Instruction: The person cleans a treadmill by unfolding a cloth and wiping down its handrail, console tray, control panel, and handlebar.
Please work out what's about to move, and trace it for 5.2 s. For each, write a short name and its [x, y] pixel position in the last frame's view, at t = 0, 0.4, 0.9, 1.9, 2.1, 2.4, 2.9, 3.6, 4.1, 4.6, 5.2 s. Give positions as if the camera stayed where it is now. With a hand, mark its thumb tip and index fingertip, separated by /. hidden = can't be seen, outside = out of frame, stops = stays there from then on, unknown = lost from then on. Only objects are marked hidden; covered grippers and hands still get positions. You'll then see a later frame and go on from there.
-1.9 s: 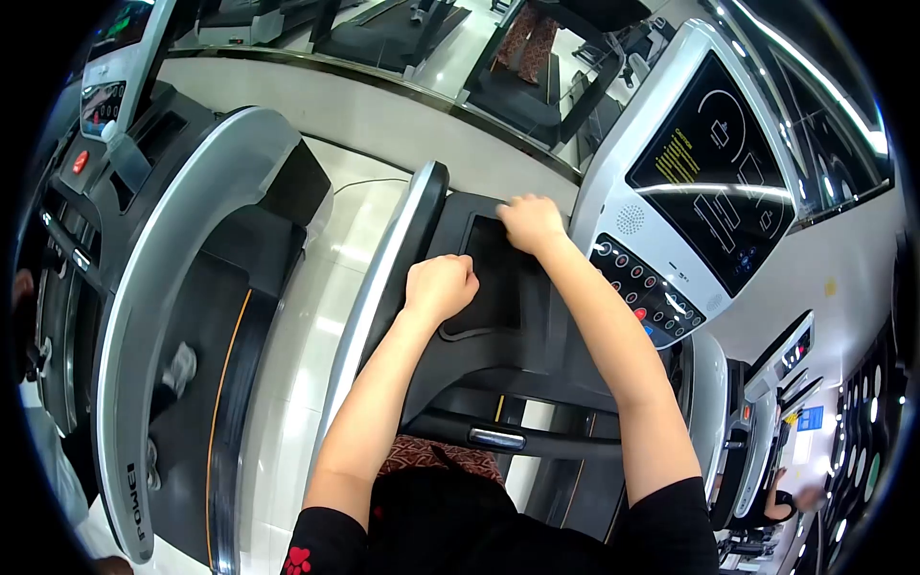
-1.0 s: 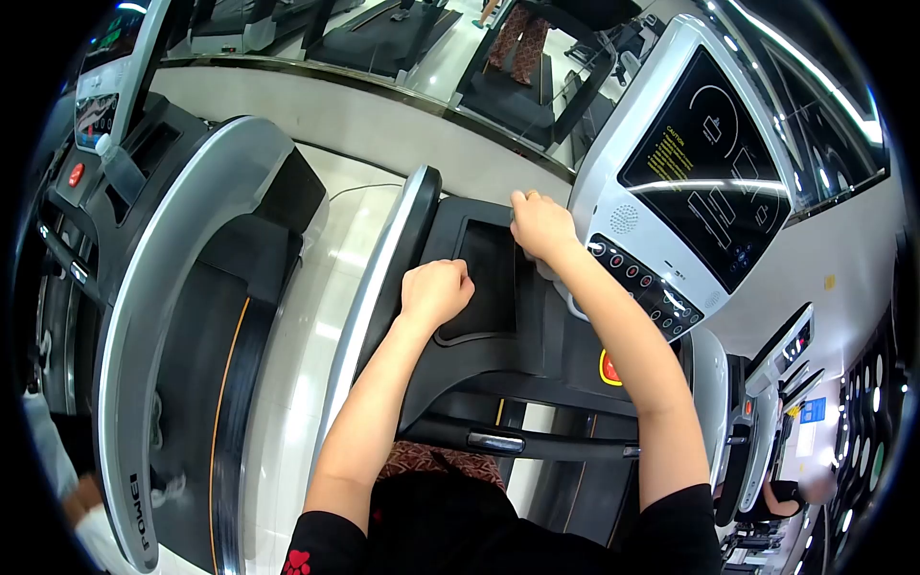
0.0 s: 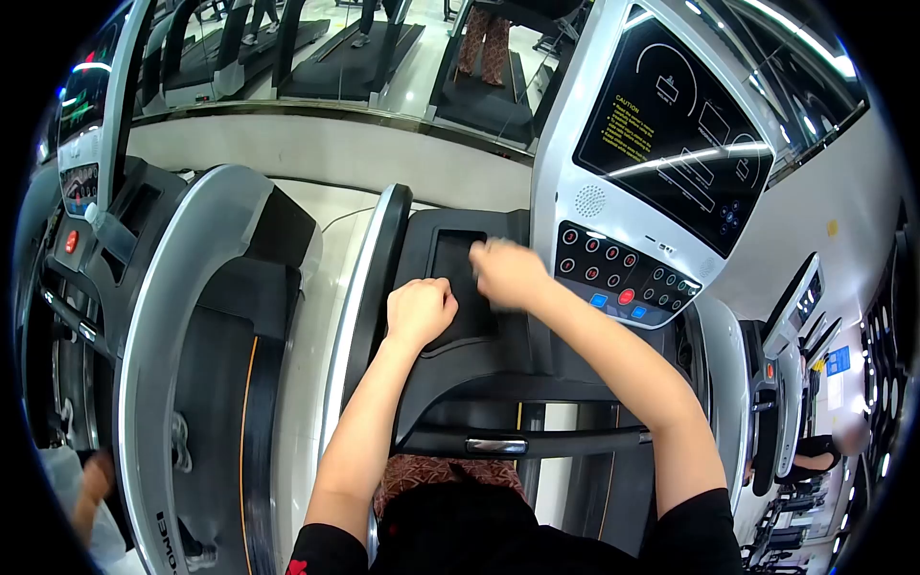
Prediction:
grey cleaning cloth: [506, 299] [500, 342] [486, 352] [561, 352] [565, 330] [574, 325] [541, 366] [581, 374] [585, 372] [667, 369] [634, 377]
left hand: [447, 295]/[441, 298] [448, 295]/[440, 298] [449, 295]/[442, 298] [486, 329]/[480, 330] [527, 378]/[520, 378] [511, 407]/[504, 408] [534, 400]/[529, 400] [574, 420]/[573, 411] [578, 412]/[582, 399] [636, 426]/[633, 423] [606, 416]/[602, 417]
right hand: [487, 275]/[485, 263] [483, 319]/[480, 304] [478, 337]/[485, 317] [572, 346]/[583, 331] [547, 352]/[549, 335] [552, 350]/[555, 333] [542, 393]/[543, 373] [589, 408]/[591, 391] [591, 410]/[594, 395] [663, 395]/[670, 381] [638, 365]/[644, 351]

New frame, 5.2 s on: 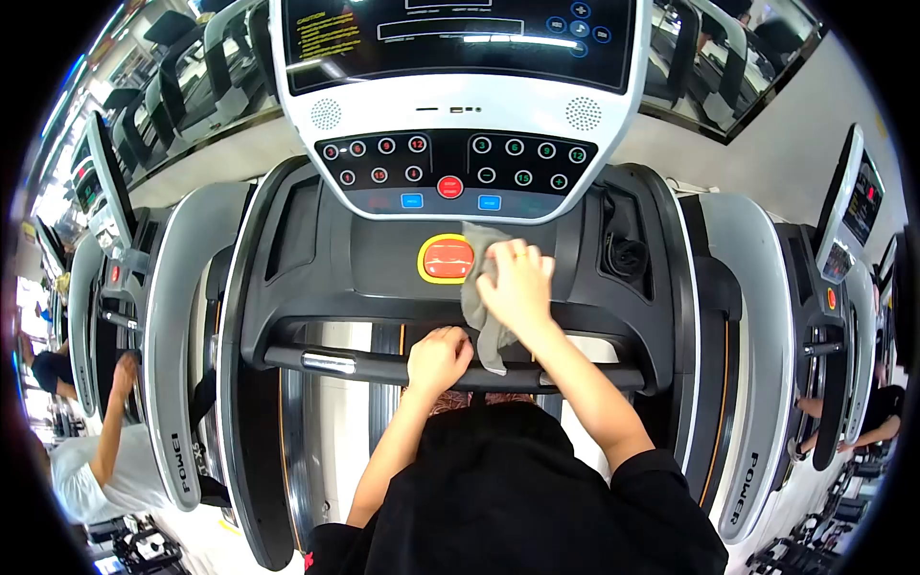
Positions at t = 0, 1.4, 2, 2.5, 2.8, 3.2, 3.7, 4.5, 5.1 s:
grey cleaning cloth: [484, 290] [448, 261] [440, 303] [485, 243] [487, 260] [486, 259] [456, 230] [495, 278] [486, 271]
left hand: [467, 343]/[462, 343] [407, 298]/[403, 297] [406, 287]/[402, 285] [405, 290]/[401, 289] [406, 283]/[399, 288] [416, 273]/[407, 278] [410, 269]/[402, 277] [459, 277]/[457, 237] [458, 276]/[457, 242]
right hand: [492, 274]/[498, 254] [458, 248]/[452, 226] [427, 238]/[439, 221] [485, 198]/[496, 186] [432, 291]/[433, 274] [498, 233]/[506, 220] [444, 238]/[448, 221] [482, 256]/[492, 241] [481, 259]/[494, 248]

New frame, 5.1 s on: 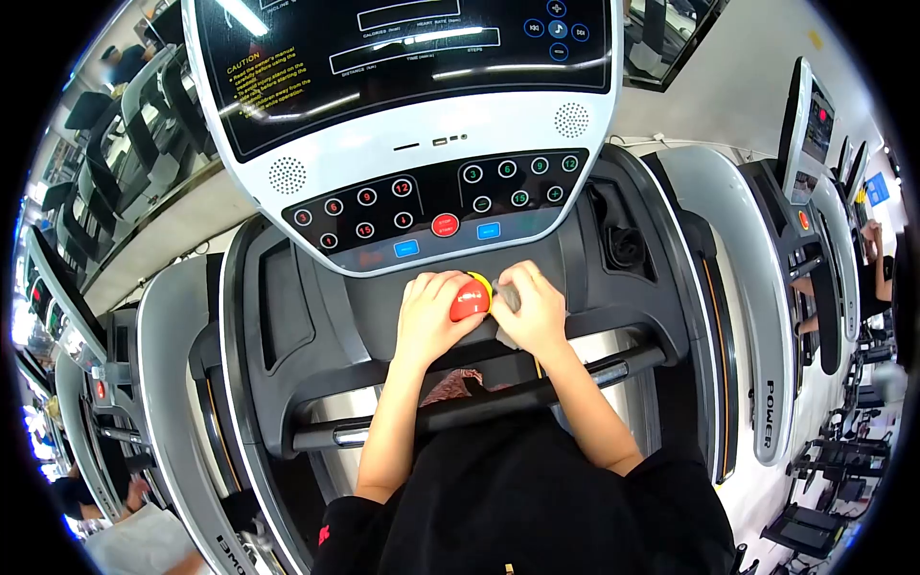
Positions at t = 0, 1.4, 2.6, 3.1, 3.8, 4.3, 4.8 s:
grey cleaning cloth: [507, 306] [462, 307] [462, 352] [460, 359] [495, 333] [593, 252] [591, 253]
left hand: [477, 316]/[470, 283] [410, 291]/[409, 282] [393, 289]/[396, 283] [392, 287]/[394, 282] [413, 298]/[416, 292] [528, 324]/[532, 314] [545, 322]/[545, 315]
right hand: [499, 294]/[509, 280] [456, 298]/[457, 283] [426, 309]/[430, 295] [441, 328]/[447, 313] [495, 289]/[501, 274] [599, 257]/[605, 243] [565, 282]/[567, 267]

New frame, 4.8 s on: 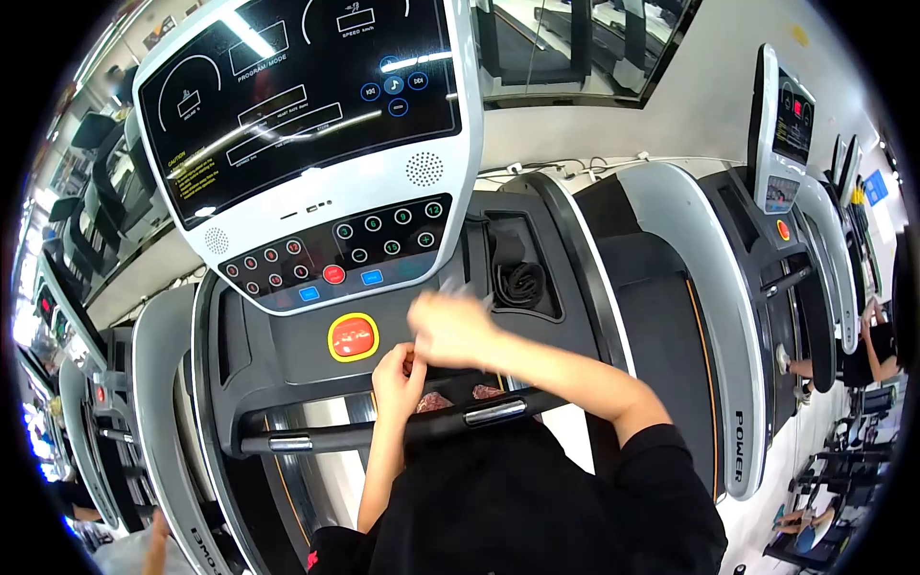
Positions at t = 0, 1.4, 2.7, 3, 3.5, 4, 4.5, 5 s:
grey cleaning cloth: [460, 295] [519, 343] [561, 265] [555, 227] [470, 195] [557, 208] [546, 202] [563, 197]
left hand: [418, 359]/[419, 353] [422, 343]/[420, 357] [557, 329]/[551, 334] stops
right hand: [431, 323]/[435, 309] [543, 335]/[541, 323] [565, 228]/[573, 218] [552, 191]/[559, 184] [461, 198]/[465, 180] [566, 195]/[575, 185] [544, 211]/[551, 197] [570, 198]/[579, 191]

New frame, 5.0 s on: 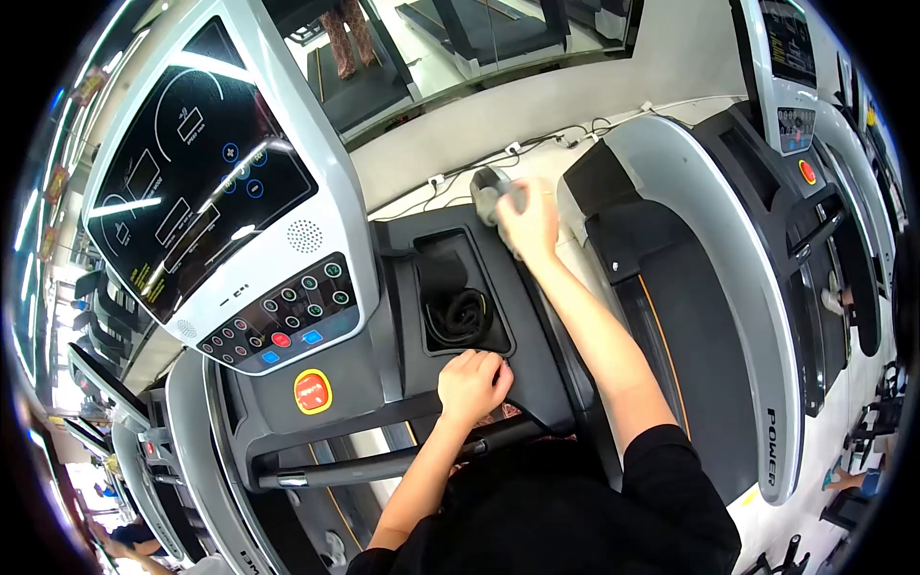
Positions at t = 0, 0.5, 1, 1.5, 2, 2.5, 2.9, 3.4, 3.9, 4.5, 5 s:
grey cleaning cloth: [494, 203] [477, 219] [469, 222] [461, 240] [495, 243] [513, 236] [456, 290] [194, 350] [193, 345] [194, 342] [184, 354]
right hand: [503, 202]/[515, 190] [484, 221]/[489, 205] [472, 240]/[473, 224] [480, 251]/[482, 236] [513, 224]/[523, 209] [540, 218]/[557, 208] [461, 289]/[473, 272] [198, 349]/[179, 339] [199, 344]/[178, 334] [206, 346]/[180, 337] [184, 338]/[166, 328]

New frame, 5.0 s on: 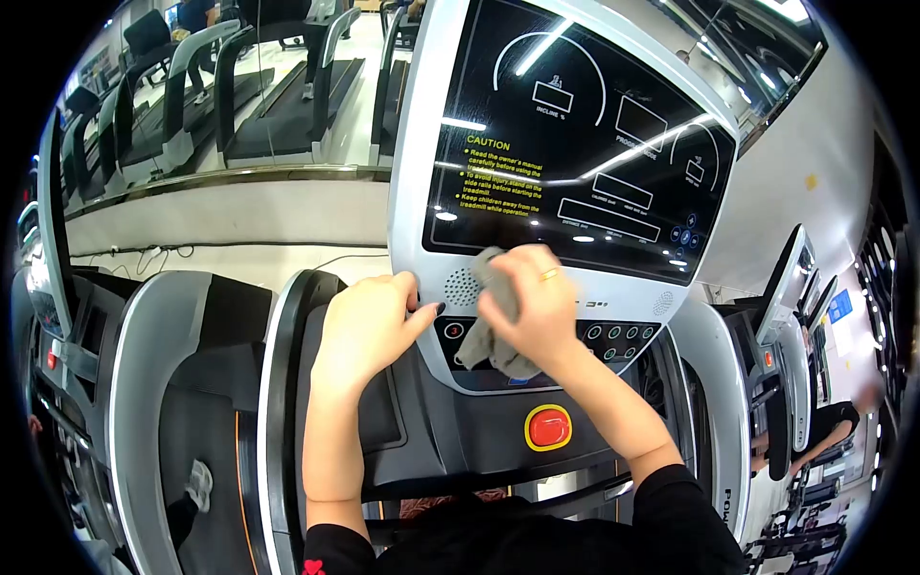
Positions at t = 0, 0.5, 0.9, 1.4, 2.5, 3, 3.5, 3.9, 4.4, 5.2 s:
grey cleaning cloth: [492, 323] [469, 344] [474, 338] [459, 354] [479, 336] [469, 370] [477, 347] [483, 359] [473, 361] [457, 368]
left hand: [429, 309]/[402, 308] [424, 308]/[401, 308] [424, 315]/[403, 308] [420, 317]/[402, 308] [425, 310]/[403, 308] [425, 309]/[406, 308] [441, 312]/[432, 304] [429, 305]/[427, 299] [430, 308]/[425, 299] [423, 310]/[411, 302]
right hand: [486, 296]/[497, 265] [458, 319]/[456, 290] [465, 310]/[464, 275] [453, 318]/[447, 289] [480, 307]/[483, 277] [474, 325]/[477, 294] [485, 310]/[493, 279] [487, 312]/[491, 286] [480, 312]/[483, 290] [467, 320]/[462, 296]

